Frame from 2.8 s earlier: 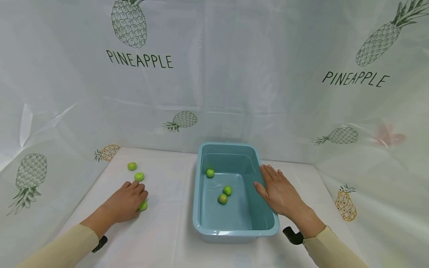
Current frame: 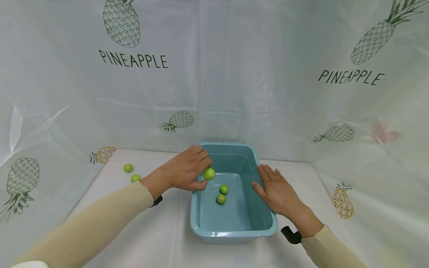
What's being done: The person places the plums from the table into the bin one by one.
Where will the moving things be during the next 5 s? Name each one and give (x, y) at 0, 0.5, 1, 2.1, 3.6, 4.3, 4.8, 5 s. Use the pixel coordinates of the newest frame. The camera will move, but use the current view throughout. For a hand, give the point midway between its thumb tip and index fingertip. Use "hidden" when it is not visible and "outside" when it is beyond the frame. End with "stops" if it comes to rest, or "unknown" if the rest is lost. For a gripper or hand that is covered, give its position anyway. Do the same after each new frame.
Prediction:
green plum: (209, 173) (215, 176) (215, 174) (213, 192) stops
green plum: (127, 214) (127, 214) (127, 214) (127, 214) (127, 214) (128, 214) (143, 208) (148, 200)
left hand: (206, 175) (213, 178) (214, 176) (209, 168) (122, 211) (126, 210) (138, 204) (143, 197)

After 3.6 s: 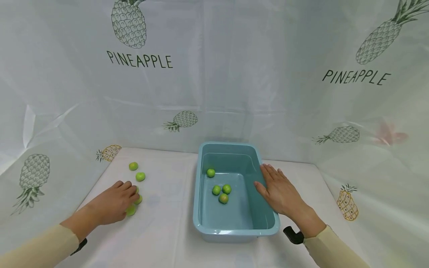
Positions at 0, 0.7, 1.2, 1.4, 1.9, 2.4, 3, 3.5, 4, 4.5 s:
green plum: (131, 210) (133, 210) (147, 204) (153, 197) (167, 177) (174, 159) (187, 148) (207, 155) (214, 165) (217, 175)
left hand: (128, 207) (131, 207) (143, 201) (147, 195) (163, 176) (169, 160) (183, 148) (203, 156) (211, 168) (215, 179)

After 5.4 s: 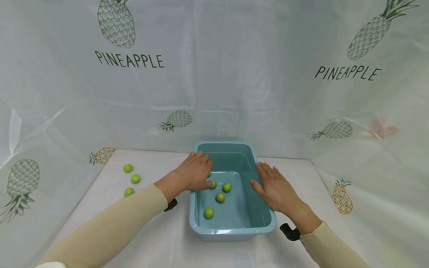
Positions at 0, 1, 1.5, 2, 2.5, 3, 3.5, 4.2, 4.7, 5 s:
green plum: (134, 203) (134, 203) (134, 203) (134, 203) (134, 203) (135, 202) (143, 198) (147, 181) (149, 175) (151, 170)
left hand: (210, 180) (181, 164) (140, 178) (127, 199) (128, 204) (131, 202) (137, 198) (142, 182) (144, 176) (145, 172)

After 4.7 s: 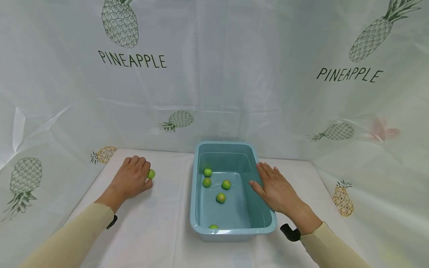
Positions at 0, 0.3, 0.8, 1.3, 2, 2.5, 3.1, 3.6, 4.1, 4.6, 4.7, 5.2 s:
green plum: (151, 174) (152, 170) (154, 167) (155, 159) (165, 148) (177, 145) (204, 159) (222, 170) (222, 170) (217, 174) stops
left hand: (145, 176) (146, 172) (148, 170) (150, 162) (159, 150) (172, 147) (202, 162) (219, 174) (221, 175) (219, 176) (219, 176) (220, 172)

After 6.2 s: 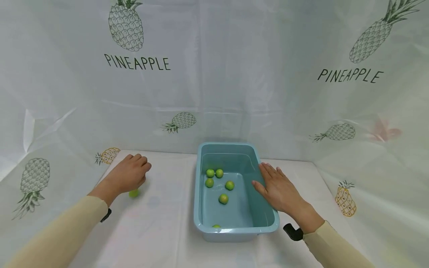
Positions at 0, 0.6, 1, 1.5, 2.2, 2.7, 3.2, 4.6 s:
green plum: (133, 193) (133, 193) (138, 192) (151, 180) (187, 162) (218, 173) (237, 183) (239, 180)
left hand: (143, 174) (130, 191) (133, 193) (147, 181) (183, 165) (216, 176) (235, 186) (240, 186)

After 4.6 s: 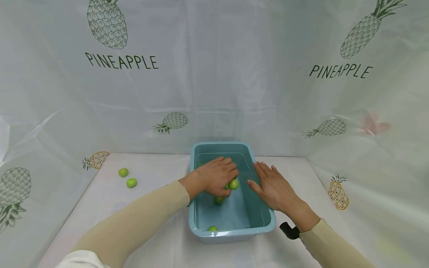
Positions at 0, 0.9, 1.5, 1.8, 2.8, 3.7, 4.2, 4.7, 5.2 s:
green plum: (233, 184) (238, 210) stops
green plum: (131, 182) (131, 182) (131, 182) (131, 182) (131, 182) (131, 182) (132, 182) (139, 170) (145, 167)
left hand: (234, 186) (230, 182) (208, 166) (183, 158) (124, 182) (125, 186) (127, 182) (134, 174) (142, 169)

